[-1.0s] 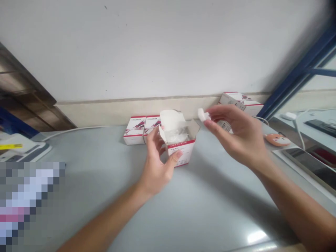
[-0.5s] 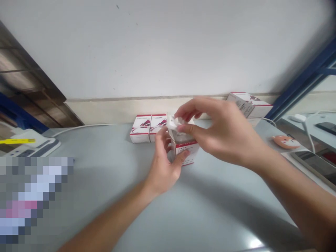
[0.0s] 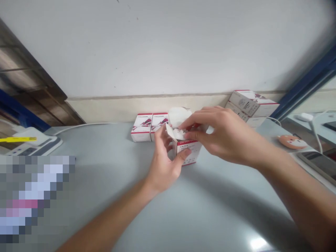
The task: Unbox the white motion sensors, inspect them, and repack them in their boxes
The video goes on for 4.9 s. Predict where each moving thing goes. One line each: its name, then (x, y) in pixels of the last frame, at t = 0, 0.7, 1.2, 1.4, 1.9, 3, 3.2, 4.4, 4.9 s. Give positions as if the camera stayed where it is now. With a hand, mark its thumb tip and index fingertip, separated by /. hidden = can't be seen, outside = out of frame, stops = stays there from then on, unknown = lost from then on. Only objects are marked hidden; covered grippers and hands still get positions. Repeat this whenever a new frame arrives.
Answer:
small white mounting bracket piece: hidden hidden hidden (203, 139) (196, 130) (190, 136) hidden hidden hidden
left hand: (191, 149)/(172, 123) (190, 150)/(174, 124) (192, 150)/(174, 125) (191, 150)/(171, 125) (194, 152)/(174, 126) (193, 151)/(175, 125) (193, 151)/(176, 125) (191, 154)/(188, 131) (191, 152)/(190, 134)
right hand: (193, 130)/(183, 132) (186, 137)/(183, 137) (197, 137)/(200, 132) (196, 141)/(197, 141) (213, 133)/(198, 126) (199, 142)/(192, 137) (204, 140)/(194, 134) (201, 134)/(203, 107) (203, 139)/(200, 132)

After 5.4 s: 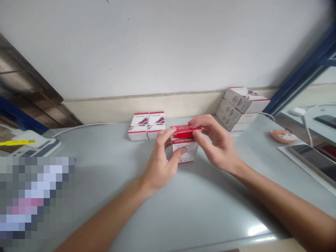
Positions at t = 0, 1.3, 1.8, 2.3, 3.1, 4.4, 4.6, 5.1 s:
red and white sensor box: (184, 144) (149, 119) (135, 118) (137, 117) stops
red and white sensor box: (246, 100) (246, 100) (246, 100) (245, 99) (175, 136) (200, 157) (199, 157) (194, 148)
small white mounting bracket piece: hidden hidden hidden hidden hidden hidden (191, 161) (194, 153)
left hand: (184, 151)/(175, 130) (126, 122)/(129, 120) (122, 120)/(129, 116) (134, 123)/(121, 116) (188, 143)/(174, 128) (191, 163)/(201, 164) (193, 162)/(190, 164) (193, 159)/(180, 163)
right hand: (195, 133)/(191, 131) (150, 134)/(140, 123) (148, 128)/(137, 112) (239, 105)/(256, 93) (200, 135)/(189, 126) (205, 130)/(199, 124) (213, 143)/(200, 147) (209, 135)/(215, 142)

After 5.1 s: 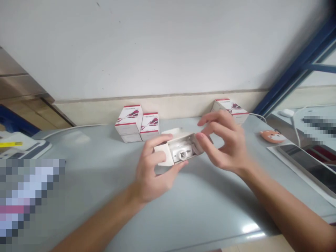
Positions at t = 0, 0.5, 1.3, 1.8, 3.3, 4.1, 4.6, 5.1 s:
red and white sensor box: (183, 150) (175, 146) (179, 147) (180, 145) (173, 142) (170, 143) (170, 140) (175, 145)
small white mounting bracket piece: (183, 154) (178, 148) hidden hidden hidden (193, 138) stops
small white mounting bracket piece: hidden hidden (188, 148) hidden (185, 143) (204, 133) stops
white motion sensor: hidden hidden (177, 147) (176, 145) (173, 140) (171, 135) hidden hidden
left hand: (183, 160)/(168, 164) (171, 153)/(173, 160) (178, 156)/(168, 166) (179, 154)/(176, 155) (177, 149)/(172, 146) (171, 146)/(166, 139) (172, 149)/(180, 138) (176, 156)/(195, 152)
right hand: (197, 137)/(203, 144) (179, 158)/(177, 145) (194, 137)/(190, 130) (204, 154)/(189, 152) (188, 146)/(185, 142) (202, 132)/(201, 134) (194, 134)/(188, 131) (185, 137)/(182, 134)

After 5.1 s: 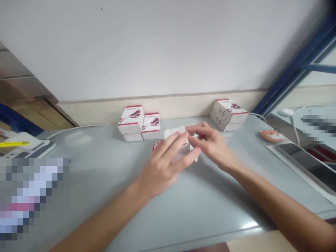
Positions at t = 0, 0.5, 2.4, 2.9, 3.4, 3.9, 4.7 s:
red and white sensor box: (176, 143) (177, 142) (188, 125) stops
white motion sensor: hidden hidden (225, 112) (179, 143) (189, 140) (185, 156) (174, 148)
clear plastic bag: hidden hidden (219, 114) (180, 139) (193, 136) (207, 118) (189, 115)
left hand: (177, 155)/(196, 150) (178, 155)/(188, 139) (197, 134)/(203, 127) (171, 139)/(183, 142) (172, 139)/(187, 145) (176, 145)/(191, 153) (168, 142)/(182, 139)
right hand: (186, 136)/(182, 133) (187, 134)/(187, 135) (250, 100)/(241, 105) (188, 129)/(188, 128) (205, 118)/(203, 119) (224, 81)/(221, 83) (188, 128)/(188, 131)

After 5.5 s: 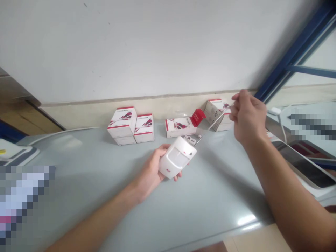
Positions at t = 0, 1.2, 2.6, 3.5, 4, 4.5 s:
white motion sensor: (177, 157) (178, 160) (178, 159) (170, 154) (166, 152) (166, 148)
left hand: (168, 149)/(178, 152) (169, 152)/(178, 154) (169, 147)/(185, 154) (164, 150)/(176, 150) (160, 148)/(172, 146) (159, 146)/(172, 142)
right hand: (245, 82)/(234, 101) (241, 87)/(234, 97) (244, 90)/(243, 99) (200, 115)/(202, 118) (181, 134)/(184, 138) (189, 125)/(186, 122)

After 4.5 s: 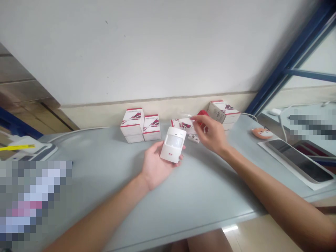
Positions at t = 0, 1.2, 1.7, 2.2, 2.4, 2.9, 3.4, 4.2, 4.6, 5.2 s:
white motion sensor: (173, 144) (168, 139) (167, 141) (172, 144) (171, 144) (166, 142) (170, 136) (176, 136) (175, 137) (173, 140)
clear plastic bag: (186, 117) (188, 119) (181, 126) (185, 120) (184, 123) (175, 119) (171, 113) (175, 128) (175, 132) (173, 137)
left hand: (167, 142)/(178, 139) (161, 137)/(171, 134) (162, 138)/(166, 138) (171, 142)/(171, 143) (169, 141)/(170, 142) (164, 137)/(165, 134) (166, 136)/(164, 131) (173, 144)/(172, 133) (174, 143)/(175, 139) (169, 138)/(173, 141)
right hand: (194, 123)/(191, 121) (196, 116)/(190, 116) (189, 121)/(183, 121) (187, 123)/(182, 123) (186, 124)/(179, 124) (176, 132)/(177, 121) (173, 131)/(171, 131) (179, 146)/(179, 141) (179, 144)/(179, 138) (177, 152)/(179, 141)

